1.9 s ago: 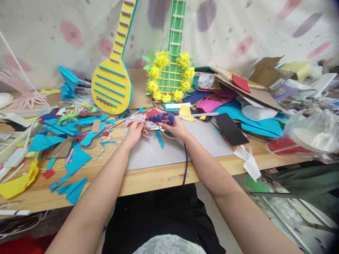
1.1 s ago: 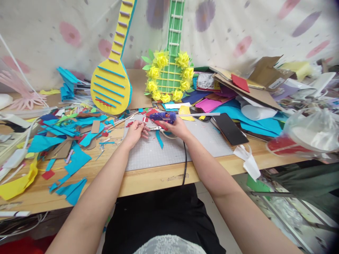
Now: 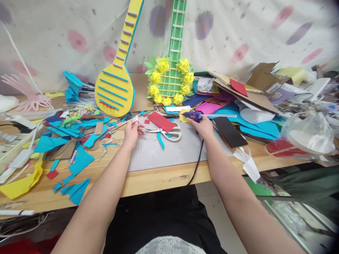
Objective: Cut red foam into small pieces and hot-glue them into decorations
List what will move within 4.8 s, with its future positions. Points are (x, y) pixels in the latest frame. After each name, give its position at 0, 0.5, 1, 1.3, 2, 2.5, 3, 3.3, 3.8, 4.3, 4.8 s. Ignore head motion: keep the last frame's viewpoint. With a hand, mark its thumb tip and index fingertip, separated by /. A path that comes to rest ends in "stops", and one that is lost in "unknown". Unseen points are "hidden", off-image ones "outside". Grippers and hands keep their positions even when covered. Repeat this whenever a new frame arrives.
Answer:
short white stick: (136, 119) (135, 119) (133, 119) (134, 118) (134, 118) (144, 121) (148, 124) stops
left hand: (138, 122)/(138, 123) (138, 122)/(138, 123) (135, 121)/(136, 122) (136, 120)/(136, 122) (135, 121)/(136, 122) (144, 124)/(146, 124) (150, 124)/(150, 126) (150, 125)/(150, 126) (150, 125)/(150, 126) stops
right hand: (189, 119)/(197, 118) (162, 121)/(161, 120) (147, 120)/(142, 120) (149, 118)/(146, 118) (146, 120)/(144, 119) (155, 122)/(155, 121) (153, 122)/(158, 118) stops

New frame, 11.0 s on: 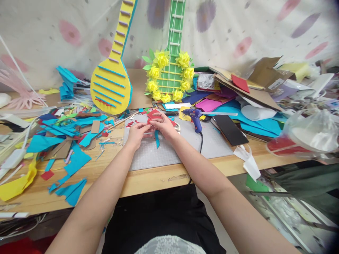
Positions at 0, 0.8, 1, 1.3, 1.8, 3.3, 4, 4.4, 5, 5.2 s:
right hand: (150, 122)/(154, 116) (150, 121)/(156, 115) (149, 121)/(157, 115) (149, 121)/(157, 115) (149, 120)/(157, 115) (153, 119)/(158, 113) (152, 120)/(157, 110) (153, 118)/(157, 106) (152, 119)/(157, 115) (151, 119)/(157, 115)

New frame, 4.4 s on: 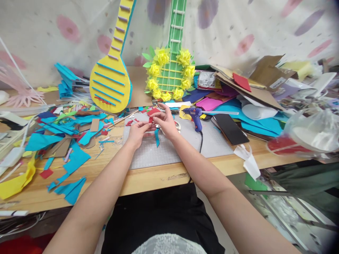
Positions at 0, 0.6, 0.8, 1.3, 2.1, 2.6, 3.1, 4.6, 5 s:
left hand: (154, 123)/(153, 124) (155, 126)/(154, 126) (155, 126)/(154, 126) (155, 125)/(153, 126) (152, 125)/(154, 124) (155, 123)/(155, 123) (153, 123)/(152, 121) (147, 121)/(140, 114) (157, 120)/(156, 122)
right hand: (152, 116)/(157, 105) (152, 117)/(157, 113) (151, 118)/(157, 113) (152, 117)/(157, 110) (154, 117)/(157, 111) (153, 118)/(159, 113) (154, 115)/(157, 112) (152, 118)/(160, 112) (154, 115)/(162, 111)

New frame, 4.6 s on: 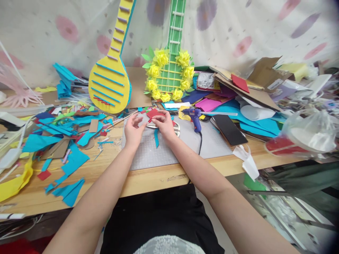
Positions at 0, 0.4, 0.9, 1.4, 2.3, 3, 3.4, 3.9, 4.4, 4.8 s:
blue hot glue gun: (194, 116) (194, 116) (194, 116) (194, 116) (201, 110) (161, 120) stops
small red foam piece: (150, 121) (153, 120) (146, 120) (141, 120) (140, 121) stops
left hand: (147, 122)/(140, 114) (156, 121)/(155, 122) (148, 119)/(146, 119) (140, 119)/(140, 118) (139, 119)/(138, 117) (138, 120)/(137, 116) (139, 120)/(138, 117) stops
right hand: (152, 119)/(159, 113) (154, 116)/(162, 112) (148, 120)/(157, 115) (151, 125)/(156, 120) (191, 112)/(192, 114) (154, 124)/(157, 126) (154, 125)/(154, 123) stops

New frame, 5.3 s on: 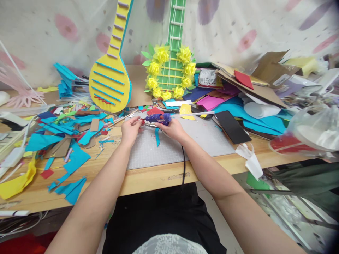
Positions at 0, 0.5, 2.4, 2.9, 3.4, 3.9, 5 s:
blue hot glue gun: (162, 119) hidden (195, 112) stops
small red foam piece: (142, 122) (144, 122) (137, 118) (141, 118) (143, 120) (144, 121) (148, 118)
left hand: (142, 120)/(142, 116) (145, 121)/(143, 117) (137, 115)/(136, 116) (141, 116)/(139, 116) (143, 117)/(141, 117) (144, 118)/(137, 116) (147, 121)/(137, 113)

